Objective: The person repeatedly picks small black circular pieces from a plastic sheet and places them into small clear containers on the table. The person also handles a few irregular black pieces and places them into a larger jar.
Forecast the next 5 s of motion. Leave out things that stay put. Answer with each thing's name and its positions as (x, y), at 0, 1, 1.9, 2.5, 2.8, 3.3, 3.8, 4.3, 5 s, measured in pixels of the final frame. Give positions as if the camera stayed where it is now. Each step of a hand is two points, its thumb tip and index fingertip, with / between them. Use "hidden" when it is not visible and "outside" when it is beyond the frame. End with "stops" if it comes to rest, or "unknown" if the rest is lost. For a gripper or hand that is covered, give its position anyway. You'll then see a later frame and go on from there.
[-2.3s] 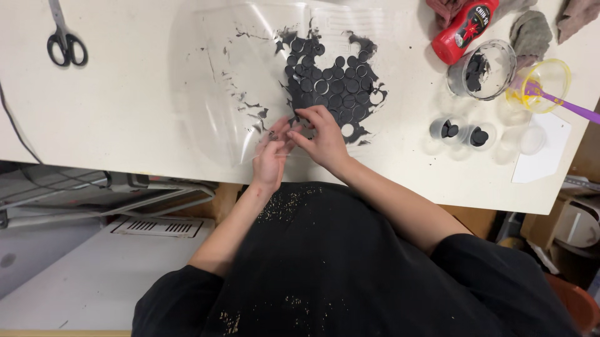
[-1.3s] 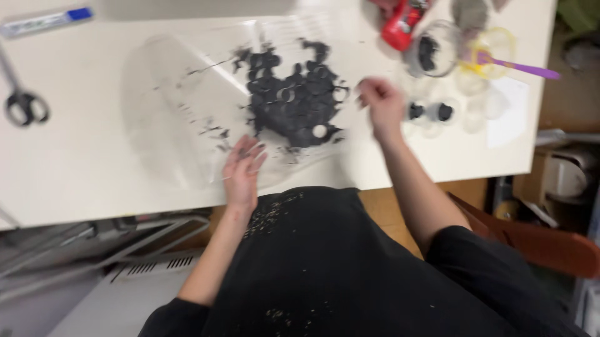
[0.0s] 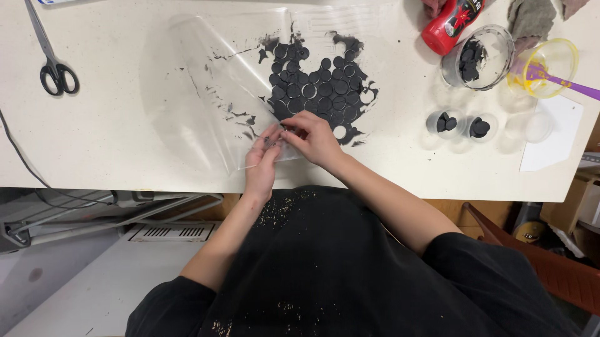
clear plastic sheet with black cutouts: (277, 89) (257, 84) (260, 98) stops
small black disc: hidden hidden (274, 70) (330, 113) (372, 142) (450, 142) (488, 114) (472, 123) (449, 135)
irregular black scrap: hidden hidden hidden (322, 123) (363, 148) (438, 143) (476, 116) (461, 79) (464, 65)
left hand: (276, 146)/(275, 125) (161, 155)/(199, 114) (141, 157)/(126, 141) (309, 126)/(318, 114) (361, 155)/(364, 147) (440, 146)/(439, 145) (480, 117)/(477, 116) (465, 79)/(456, 75) (462, 66)/(458, 58)
right hand: (284, 135)/(283, 123) (319, 113)/(319, 106) (271, 72)/(273, 65) (340, 116)/(336, 112) (376, 148)/(372, 143) (452, 148)/(446, 145) (489, 118)/(480, 120) (476, 127)/(468, 126) (452, 142)/(450, 138)

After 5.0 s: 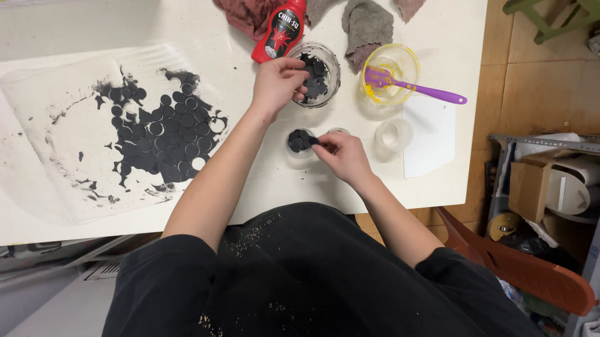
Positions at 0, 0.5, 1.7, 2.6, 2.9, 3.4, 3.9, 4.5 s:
small black disc: (313, 141) (298, 148) hidden hidden hidden hidden hidden hidden
small black disc: hidden hidden (304, 127) (320, 140) (329, 134) (315, 134) (270, 140) (309, 146)
left hand: (304, 73)/(304, 65) (276, 59)/(278, 50) (294, 129)/(298, 124) (295, 101)/(296, 95) (313, 101)/(312, 93) (311, 135)/(312, 120) (269, 141)/(269, 133) (305, 151)/(307, 148)
right hand: (315, 148)/(317, 144) (303, 155)/(312, 153) (301, 137)/(307, 119) (326, 142)/(327, 137) (335, 134)/(335, 131) (324, 137)/(322, 130) (321, 94)/(320, 79) (331, 88)/(327, 78)

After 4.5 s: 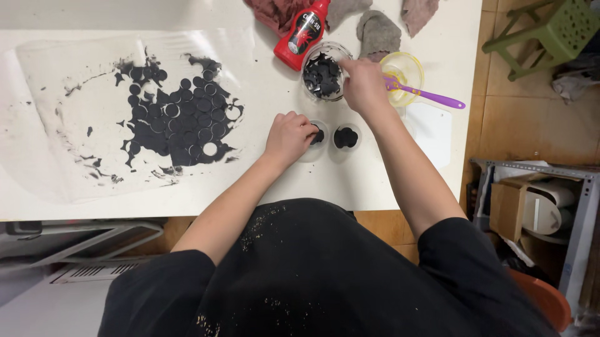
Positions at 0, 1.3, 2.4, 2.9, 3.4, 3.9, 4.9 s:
small black scrap: hidden (223, 105) (235, 110) (327, 88) hidden hidden hidden
left hand: (312, 137)/(315, 134) (155, 168)/(156, 166) (157, 148)/(161, 147) (158, 147)/(163, 146) (150, 143)/(155, 142) (99, 107)/(98, 103) (131, 112)/(126, 101)
right hand: (343, 78)/(340, 68) (221, 109)/(222, 103) (236, 116)/(238, 112) (332, 84)/(333, 84) (347, 83)/(354, 85) (212, 91)/(214, 88) (150, 88)/(152, 86)

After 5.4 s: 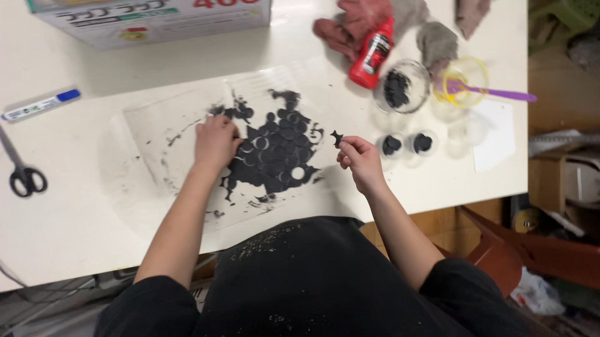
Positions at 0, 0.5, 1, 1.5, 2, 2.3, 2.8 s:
star-shaped black scrap: (337, 139) (419, 93) hidden hidden hidden hidden hidden
small black disc: hidden hidden hidden (250, 144) (252, 147) (276, 150) (413, 126)
left hand: (240, 142)/(236, 138) (401, 92)/(404, 86) (278, 127)/(273, 122) (213, 193)/(208, 187) (204, 191)/(203, 183) (239, 171)/(236, 161) (264, 159)/(260, 144)
right hand: (343, 144)/(340, 145) (427, 103)/(424, 93) (360, 134)/(359, 132) (246, 154)/(243, 137) (252, 150)/(254, 143) (281, 150)/(279, 143) (420, 127)/(420, 124)

